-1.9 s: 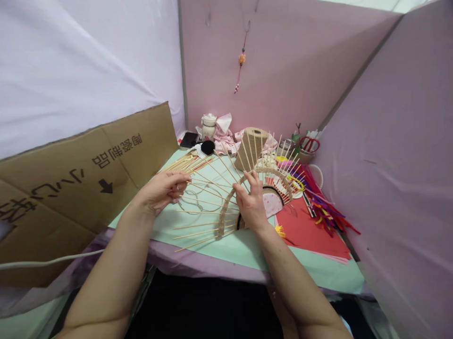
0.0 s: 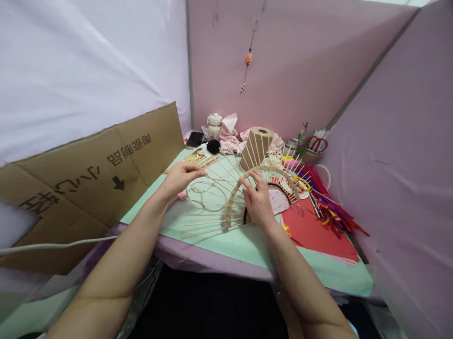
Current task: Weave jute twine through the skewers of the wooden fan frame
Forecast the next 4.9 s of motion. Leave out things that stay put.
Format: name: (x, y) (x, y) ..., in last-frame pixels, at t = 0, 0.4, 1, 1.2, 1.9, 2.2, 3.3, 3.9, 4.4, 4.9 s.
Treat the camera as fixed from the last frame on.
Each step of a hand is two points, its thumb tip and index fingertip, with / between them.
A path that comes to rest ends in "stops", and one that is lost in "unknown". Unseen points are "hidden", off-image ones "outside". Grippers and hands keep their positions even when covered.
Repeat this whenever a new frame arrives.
pink hot glue gun: (181, 196) (181, 196) (170, 208) (159, 215) (227, 227) (276, 213) (251, 201) (250, 202) (248, 201) hidden
left hand: (207, 174)/(205, 176) (208, 168)/(206, 170) (210, 163)/(207, 165) (210, 163)/(207, 164) (208, 166)/(205, 167) stops
right hand: (247, 191)/(241, 180) (147, 249)/(145, 238) (160, 226)/(161, 219) (169, 226)/(165, 211) (228, 251)/(229, 232) (261, 223)/(265, 223) (247, 202)/(243, 215) (246, 202)/(243, 218) (245, 203)/(243, 221) unknown

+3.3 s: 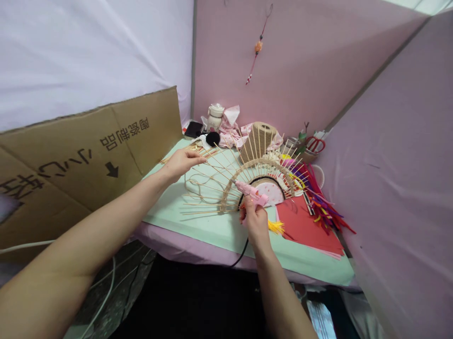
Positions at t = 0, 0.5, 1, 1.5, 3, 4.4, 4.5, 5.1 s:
pink hot glue gun: (252, 196) (251, 196) (250, 196) hidden hidden (179, 188) stops
jute twine strand: (199, 181) (199, 182) (199, 181) (198, 181) (199, 179) (206, 180) (206, 179) (215, 185)
left hand: (209, 160)/(205, 162) (208, 160)/(204, 162) (207, 160)/(204, 162) (208, 159)/(205, 162) (212, 159)/(206, 161) (210, 161)/(212, 162) (210, 163)/(213, 163) (231, 203)/(237, 203)

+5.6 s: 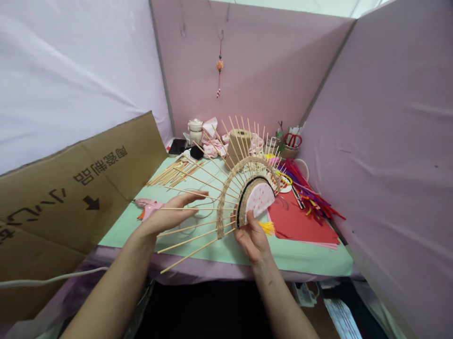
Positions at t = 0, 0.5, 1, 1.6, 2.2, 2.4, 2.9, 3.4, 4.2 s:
jute twine strand: (198, 202) (200, 199) (199, 197) (201, 201) (181, 208) (180, 209) (177, 208) (188, 208) (201, 215)
left hand: (203, 210)/(210, 197) (218, 196)/(218, 181) (221, 198)/(221, 187) (213, 206)/(215, 204) (170, 205)/(170, 202) (165, 204)/(163, 199) (161, 213)/(155, 207) (221, 229)/(232, 239) (215, 201)/(216, 194)

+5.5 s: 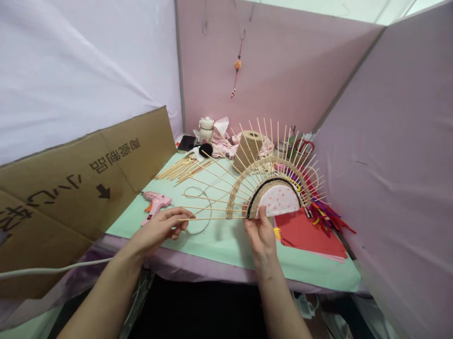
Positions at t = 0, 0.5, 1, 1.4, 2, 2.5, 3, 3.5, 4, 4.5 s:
jute twine strand: (195, 211) (189, 210) (193, 213) (198, 217) (195, 205) (198, 203) (204, 211) stops
left hand: (191, 218)/(193, 218) (181, 205)/(179, 208) (183, 216)/(186, 218) (237, 232)/(241, 237) (216, 218)/(225, 198) (226, 204)/(229, 193) (225, 207)/(225, 189) (214, 192)/(213, 191) (212, 195)/(211, 195) (210, 197)/(210, 199)
right hand: (262, 204)/(263, 199) (261, 204)/(262, 200) (265, 206)/(266, 200) (263, 202)/(263, 198) (264, 199)/(264, 193) (261, 197)/(264, 192) (257, 197)/(258, 193) (250, 196)/(252, 190) (248, 194)/(250, 188) (242, 198)/(243, 194)

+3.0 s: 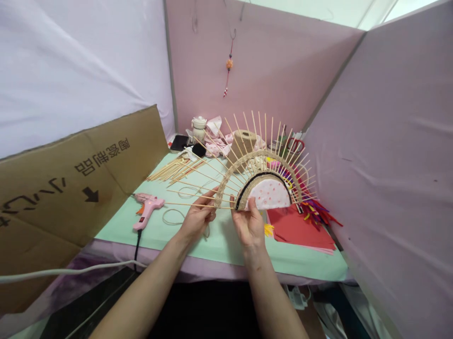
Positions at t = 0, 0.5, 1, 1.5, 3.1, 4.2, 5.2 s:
wooden skewer fan frame: (261, 174) (263, 174) (263, 172) (257, 179) (244, 206) (226, 211) (226, 211)
jute twine strand: (198, 211) (200, 210) (200, 208) (200, 210) hidden (182, 242) (189, 246)
left hand: (219, 206)/(218, 189) (208, 192)/(206, 191) (206, 195)/(205, 196) (204, 198)/(204, 199) unknown
right hand: (250, 196)/(251, 192) (243, 195)/(245, 189) (241, 193)/(244, 187) (235, 197)/(237, 193) (226, 226)/(223, 230) (205, 233)/(200, 231) (217, 189)/(214, 186)

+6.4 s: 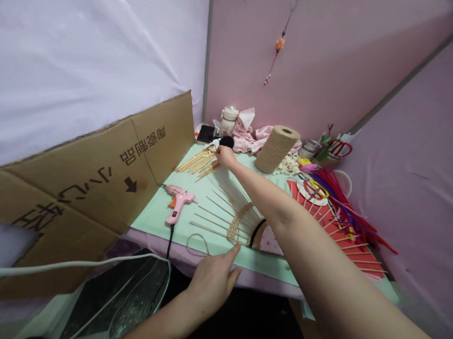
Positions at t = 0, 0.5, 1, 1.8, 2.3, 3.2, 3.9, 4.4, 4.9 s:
pink hot glue gun: (179, 200) (179, 200) (179, 200) (179, 197) (182, 193) (203, 256) stops
jute twine strand: (216, 221) (207, 242) (229, 253) (225, 272) stops
left hand: (238, 268)/(239, 245) (237, 267)/(238, 245) (233, 270)/(233, 255) (188, 208)/(174, 194) (185, 209)/(184, 199) (205, 270)/(204, 264) (204, 272)/(205, 262) (206, 270)/(206, 266) (205, 270)/(205, 265)
right hand: (219, 155)/(216, 153) (232, 189)/(232, 190) (247, 257)/(240, 249) (241, 251)/(233, 245) stops

